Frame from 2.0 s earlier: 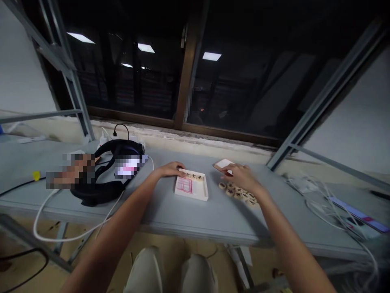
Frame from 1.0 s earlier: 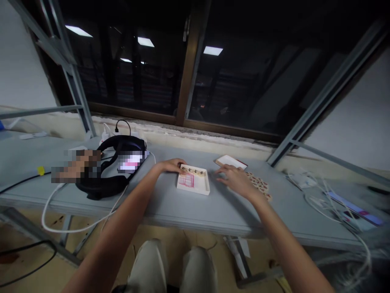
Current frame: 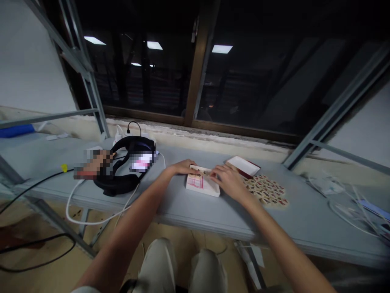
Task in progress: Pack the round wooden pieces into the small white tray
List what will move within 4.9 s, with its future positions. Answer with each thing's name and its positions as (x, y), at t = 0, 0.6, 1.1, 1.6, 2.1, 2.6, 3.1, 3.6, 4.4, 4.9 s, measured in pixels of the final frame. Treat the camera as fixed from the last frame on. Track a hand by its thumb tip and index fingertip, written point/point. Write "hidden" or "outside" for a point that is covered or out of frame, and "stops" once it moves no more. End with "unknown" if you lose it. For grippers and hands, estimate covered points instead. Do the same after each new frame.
round wooden piece: hidden (243, 185) (203, 177) (203, 179) (204, 181) (205, 179) (207, 178) hidden hidden hidden
round wooden piece: hidden hidden hidden hidden hidden hidden hidden (252, 188) (212, 175) hidden
right hand: (211, 178)/(213, 178) (242, 186)/(238, 184) (205, 179)/(203, 179) (207, 178)/(203, 178) (205, 182)/(203, 180) (207, 182)/(207, 182) (208, 179)/(207, 181) (257, 191)/(253, 187) (214, 179)/(211, 177) (250, 186)/(246, 182)

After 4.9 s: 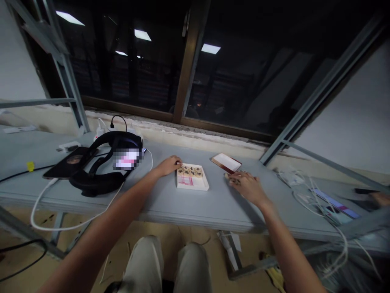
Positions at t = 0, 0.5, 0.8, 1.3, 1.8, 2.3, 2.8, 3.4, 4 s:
round wooden piece: (228, 177) (202, 177) (180, 178) hidden hidden hidden hidden hidden hidden
round wooden piece: hidden hidden hidden (228, 176) (225, 176) (189, 175) hidden hidden hidden
round wooden piece: hidden hidden hidden hidden hidden hidden (234, 177) (201, 178) hidden
left hand: (182, 165)/(182, 166) (182, 167)/(183, 167) (182, 166)/(182, 167) (183, 176)/(182, 161) (183, 177)/(184, 166) (183, 174)/(184, 165) (187, 177)/(185, 165) (186, 178)/(186, 168) (182, 164)/(183, 165)

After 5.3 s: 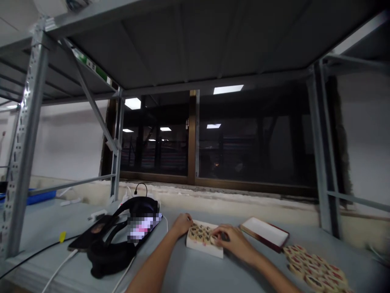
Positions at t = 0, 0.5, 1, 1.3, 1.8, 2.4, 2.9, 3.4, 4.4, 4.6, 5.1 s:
small white tray: (205, 238) (205, 236) (206, 238) (206, 237) (210, 239) (211, 243) (211, 243) (211, 243) (211, 238) stops
round wooden piece: hidden hidden hidden hidden hidden hidden hidden hidden (303, 292) (216, 239) (209, 234)
left hand: (190, 221)/(192, 221) (192, 222)/(193, 222) (194, 222)/(194, 221) (194, 223)/(194, 221) (196, 225)/(195, 223) (205, 226)/(198, 211) (81, 240)/(94, 232) (91, 226)/(100, 216) (200, 224)/(196, 223) (200, 223)/(197, 221) (203, 230)/(197, 218)
right hand: (216, 239)/(211, 236) (218, 239)/(216, 240) (214, 242)/(215, 240) (218, 240)/(215, 238) (219, 242)/(220, 244) (220, 242)/(221, 243) (222, 243)/(223, 243) (222, 233)/(220, 234) (298, 289)/(297, 286) (213, 246)/(212, 240) (210, 232)/(206, 233)

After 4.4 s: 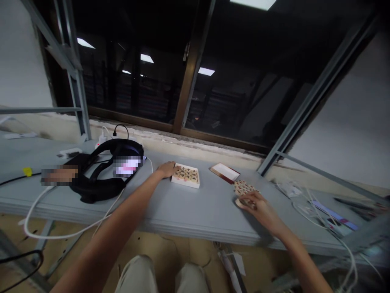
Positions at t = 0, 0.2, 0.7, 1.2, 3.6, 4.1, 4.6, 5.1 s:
round wooden piece: (239, 202) (193, 178) (188, 174) hidden hidden hidden hidden hidden
round wooden piece: hidden hidden hidden hidden hidden (254, 207) (239, 203) (201, 178)
left hand: (180, 167)/(175, 166) (180, 167)/(176, 165) (182, 171)/(176, 162) (180, 177)/(177, 159) (182, 178)/(180, 170) (183, 170)/(178, 166) stops
right hand: (238, 201)/(236, 199) (191, 182)/(190, 178) (190, 173)/(186, 174) (252, 206)/(250, 203) (193, 180)/(189, 182) (257, 212)/(254, 207) (241, 205)/(238, 203) (202, 180)/(201, 177)

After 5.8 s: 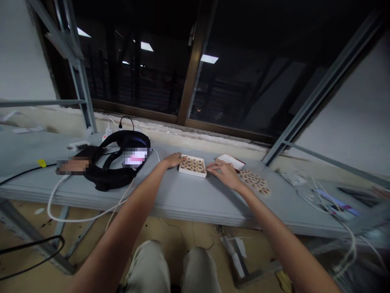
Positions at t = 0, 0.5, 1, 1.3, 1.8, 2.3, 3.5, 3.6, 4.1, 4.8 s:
round wooden piece: hidden (249, 183) (224, 180) (197, 161) hidden hidden hidden hidden hidden hidden
round wooden piece: hidden hidden hidden hidden hidden hidden (243, 175) (243, 176) (198, 157) hidden
right hand: (211, 169)/(208, 171) (251, 187)/(251, 184) (224, 180)/(226, 178) (196, 162)/(197, 162) (215, 157)/(212, 153) (240, 179)/(240, 177) (245, 177)/(242, 174) (243, 176)/(240, 174) (197, 161)/(195, 156) (241, 172)/(242, 171)

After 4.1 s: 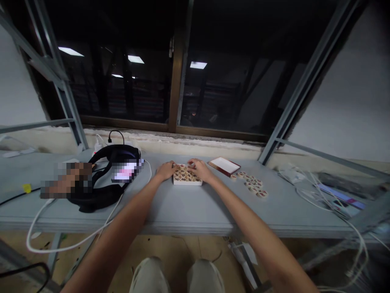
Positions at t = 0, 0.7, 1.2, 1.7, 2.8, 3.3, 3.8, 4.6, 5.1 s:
round wooden piece: hidden (234, 176) (225, 177) (196, 166) hidden hidden hidden hidden hidden
round wooden piece: hidden hidden hidden hidden hidden hidden (251, 182) (182, 169) hidden
right hand: (190, 169)/(188, 164) (236, 176)/(237, 175) (226, 176)/(224, 168) (194, 168)/(194, 167) unknown

